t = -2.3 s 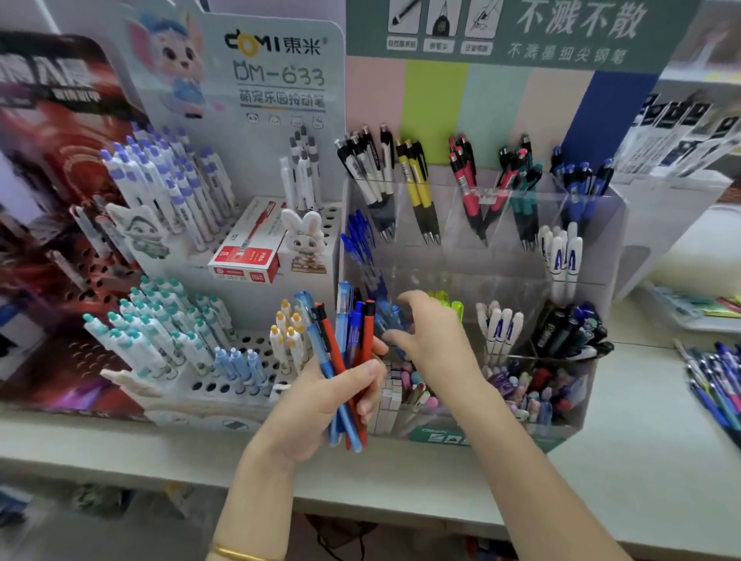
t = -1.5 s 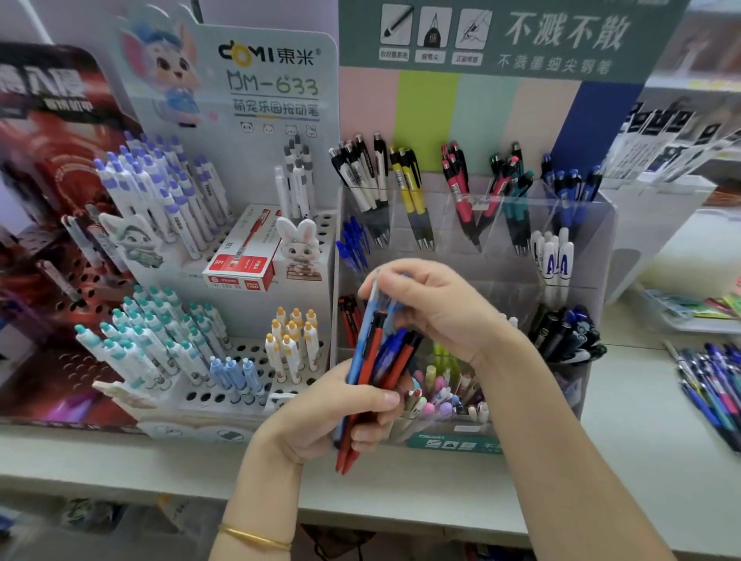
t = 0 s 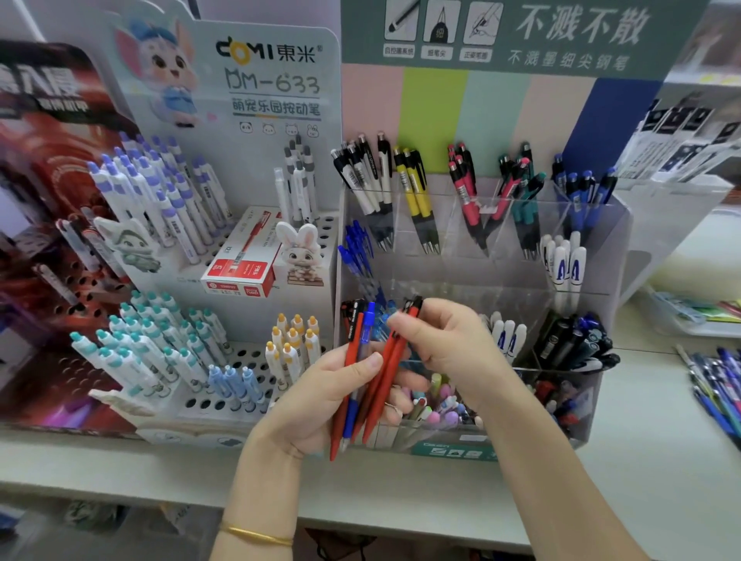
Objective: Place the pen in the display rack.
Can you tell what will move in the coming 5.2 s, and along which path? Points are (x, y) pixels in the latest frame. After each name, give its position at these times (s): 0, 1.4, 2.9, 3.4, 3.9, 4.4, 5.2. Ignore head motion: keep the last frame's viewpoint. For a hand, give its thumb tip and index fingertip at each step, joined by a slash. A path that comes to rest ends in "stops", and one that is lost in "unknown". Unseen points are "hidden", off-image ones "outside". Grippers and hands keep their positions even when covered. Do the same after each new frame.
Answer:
red pens with black tops: (373, 376) (384, 305) (354, 327) stops
translucent blue click pen: (359, 370) (301, 321) (320, 324) (310, 323) (312, 323) (316, 321) (330, 323)
left hand: (386, 356)/(407, 358) (323, 337)/(310, 341) (343, 341)/(330, 342) (335, 338)/(322, 340) (335, 340)/(323, 341) (340, 339)/(326, 341) (353, 342)/(341, 345)
right hand: (397, 314)/(400, 330) (404, 253)/(408, 266) (379, 313)/(395, 292) (345, 314)/(353, 283) (361, 337)/(389, 296) (371, 326)/(396, 303) (373, 324)/(399, 299)

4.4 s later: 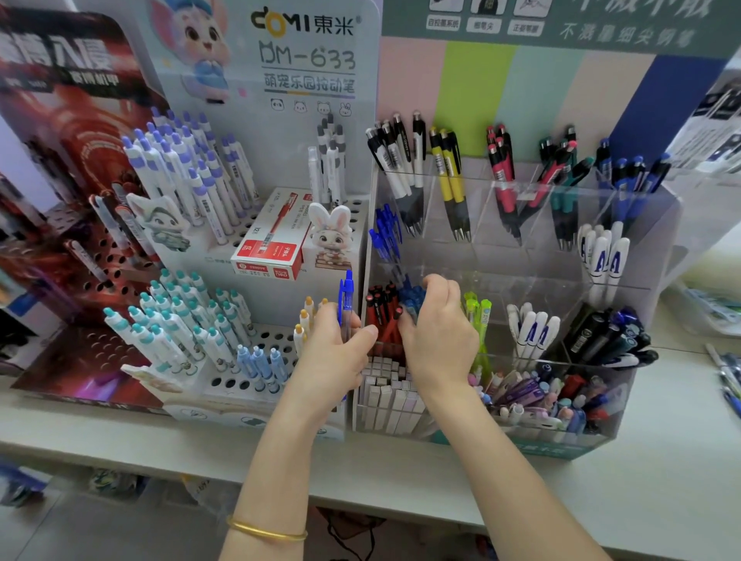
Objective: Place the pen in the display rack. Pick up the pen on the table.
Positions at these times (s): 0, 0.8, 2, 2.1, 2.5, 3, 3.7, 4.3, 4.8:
light blue pens: (411, 301) (412, 302) (449, 335) (449, 335) hidden hidden hidden hidden hidden
translucent blue click pen: (346, 305) (360, 307) (392, 236) (392, 236) hidden hidden hidden hidden hidden
bunch of assorted click pens: hidden hidden hidden hidden (727, 397) (727, 397) (727, 397) (722, 400) (717, 410)
left hand: (369, 324)/(356, 326) (383, 327)/(371, 330) (442, 304)/(455, 291) (499, 310)/(514, 301) outside outside/(728, 375) outside/(711, 355) outside/(703, 355) (733, 403)/(701, 370)
right hand: (397, 313)/(424, 290) (400, 310)/(427, 286) (460, 241)/(473, 231) (525, 264)/(536, 256) outside outside outside outside outside

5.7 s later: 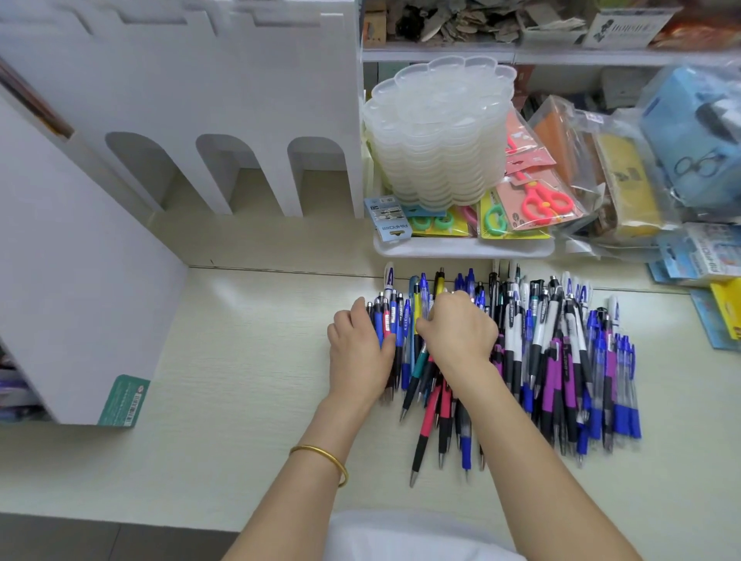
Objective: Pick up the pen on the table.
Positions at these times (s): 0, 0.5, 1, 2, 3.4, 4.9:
bunch of assorted click pens: (384, 333) (389, 324) (395, 319) (396, 315) (379, 323) (383, 343)
white pens with blue clips: (389, 283) (389, 283) (389, 283) (389, 283) (414, 323) (420, 297)
left hand: (390, 330)/(358, 296) (398, 312)/(362, 289) (416, 313)/(367, 281) (410, 328)/(368, 279) (377, 334)/(371, 315) (416, 311)/(407, 308)
right hand: (429, 313)/(437, 322) (411, 321)/(428, 334) (460, 283)/(468, 292) (455, 294)/(444, 288) (451, 296)/(441, 288) (438, 299)/(423, 304)

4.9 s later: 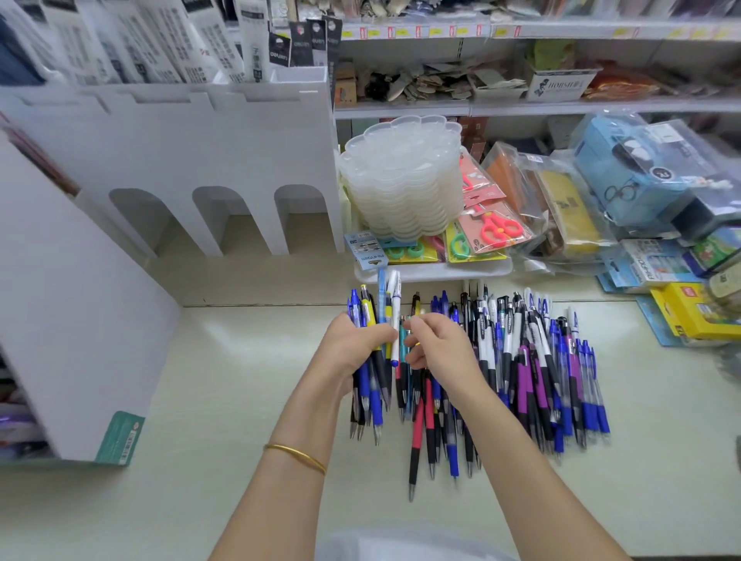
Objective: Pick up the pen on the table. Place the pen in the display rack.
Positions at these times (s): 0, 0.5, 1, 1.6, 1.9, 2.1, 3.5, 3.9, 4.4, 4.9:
bunch of assorted click pens: (368, 361) (391, 272) (402, 273) (395, 268) (383, 265) (364, 267) outside outside outside outside
white pens with blue clips: (395, 310) (408, 202) (424, 207) (467, 207) (401, 216) (375, 226) outside outside outside outside
yellow and black pen: hidden (410, 234) (420, 251) (419, 259) (396, 253) hidden outside outside outside outside
yellow and black pen: (372, 330) (387, 263) (397, 280) (391, 282) (377, 285) (358, 277) outside outside outside outside
light blue pen: (382, 307) (397, 228) (405, 251) (399, 255) (382, 262) (369, 253) outside outside outside outside
left hand: (395, 328)/(387, 326) (424, 265)/(394, 232) (437, 281)/(397, 225) (441, 290)/(411, 225) (436, 281)/(433, 254) (410, 275)/(399, 244) outside outside outside outside
right hand: (414, 316)/(402, 322) (431, 291)/(390, 295) (457, 265)/(402, 261) (417, 254)/(399, 241) (408, 265)/(400, 256) (389, 267)/(368, 266) outside outside outside outside

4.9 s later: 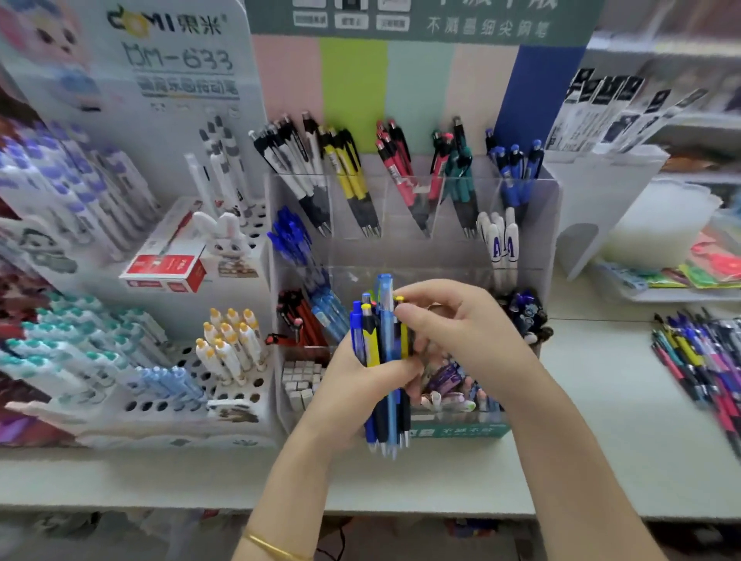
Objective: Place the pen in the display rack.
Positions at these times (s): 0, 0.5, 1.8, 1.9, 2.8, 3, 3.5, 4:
bunch of assorted click pens: (380, 364) (365, 350) (403, 334) (401, 332) (380, 300) (365, 287) (325, 261) (317, 259)
yellow and black pen: (403, 347) (470, 300) (468, 304) (462, 302) (420, 281) (413, 279) (401, 124) (348, 178)
yellow and black pen: (372, 353) (364, 327) (414, 309) (411, 303) (394, 287) (389, 287) (386, 123) (342, 174)
light blue pen: (388, 353) (373, 333) (415, 355) (413, 350) (399, 284) (385, 279) (345, 250) (339, 245)
left hand: (421, 362)/(423, 347) (410, 334)/(388, 326) (449, 335)/(439, 314) (447, 332)/(437, 309) (406, 250)/(402, 249) (391, 245)/(401, 258) (351, 226)/(339, 217) (348, 236)/(344, 213)
right hand: (396, 308)/(384, 302) (457, 253)/(462, 246) (424, 253)/(430, 254) (420, 246)/(425, 247) (390, 235)/(407, 232) (387, 230)/(402, 227) (394, 59)/(412, 57) (325, 113)/(339, 91)

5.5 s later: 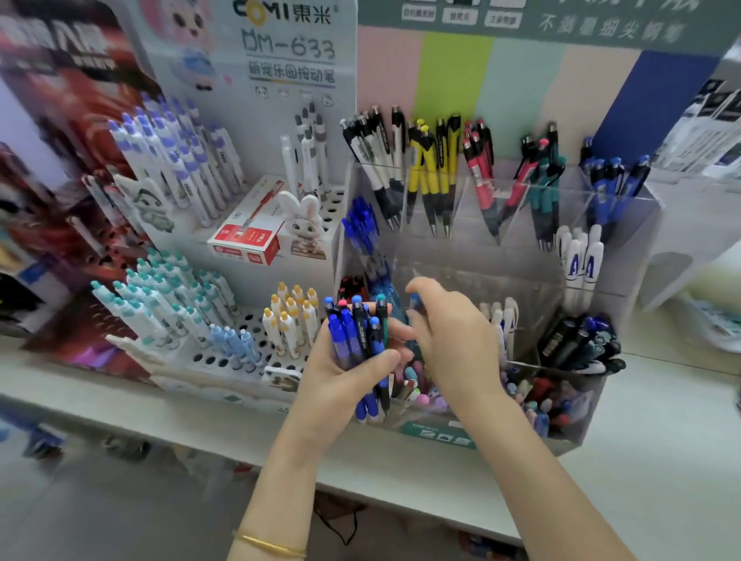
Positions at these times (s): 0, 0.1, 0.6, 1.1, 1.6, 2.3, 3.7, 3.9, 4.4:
bunch of assorted click pens: (361, 353) (358, 355) (408, 334) (503, 269) (495, 261) (480, 272) (448, 259) (465, 260) (498, 238)
light blue pen: (413, 303) (389, 297) stops
teal and black pen: (383, 330) (386, 332) (447, 315) (600, 146) (548, 167) (539, 168) stops
pink and black pen: (345, 318) (343, 315) (392, 288) (445, 258) (503, 226) (492, 231) (513, 154) stops
blue and black pens: (377, 359) (374, 357) (424, 342) (521, 282) (523, 263) (501, 281) (469, 267) (489, 271) (693, 166)
left hand: (392, 351)/(390, 320) (391, 349)/(393, 322) (444, 320)/(444, 294) (546, 255)/(524, 232) (536, 255)/(556, 241) (524, 274)/(540, 243) (497, 237)/(491, 213) (513, 246)/(509, 219) (531, 223)/(535, 213)
right hand: (417, 322)/(413, 302) (414, 338)/(403, 307) (454, 270)/(455, 267) (608, 122)/(614, 113) (543, 156)/(553, 146) (508, 205)/(496, 217) (463, 226)/(459, 224) (494, 220)/(494, 220) outside

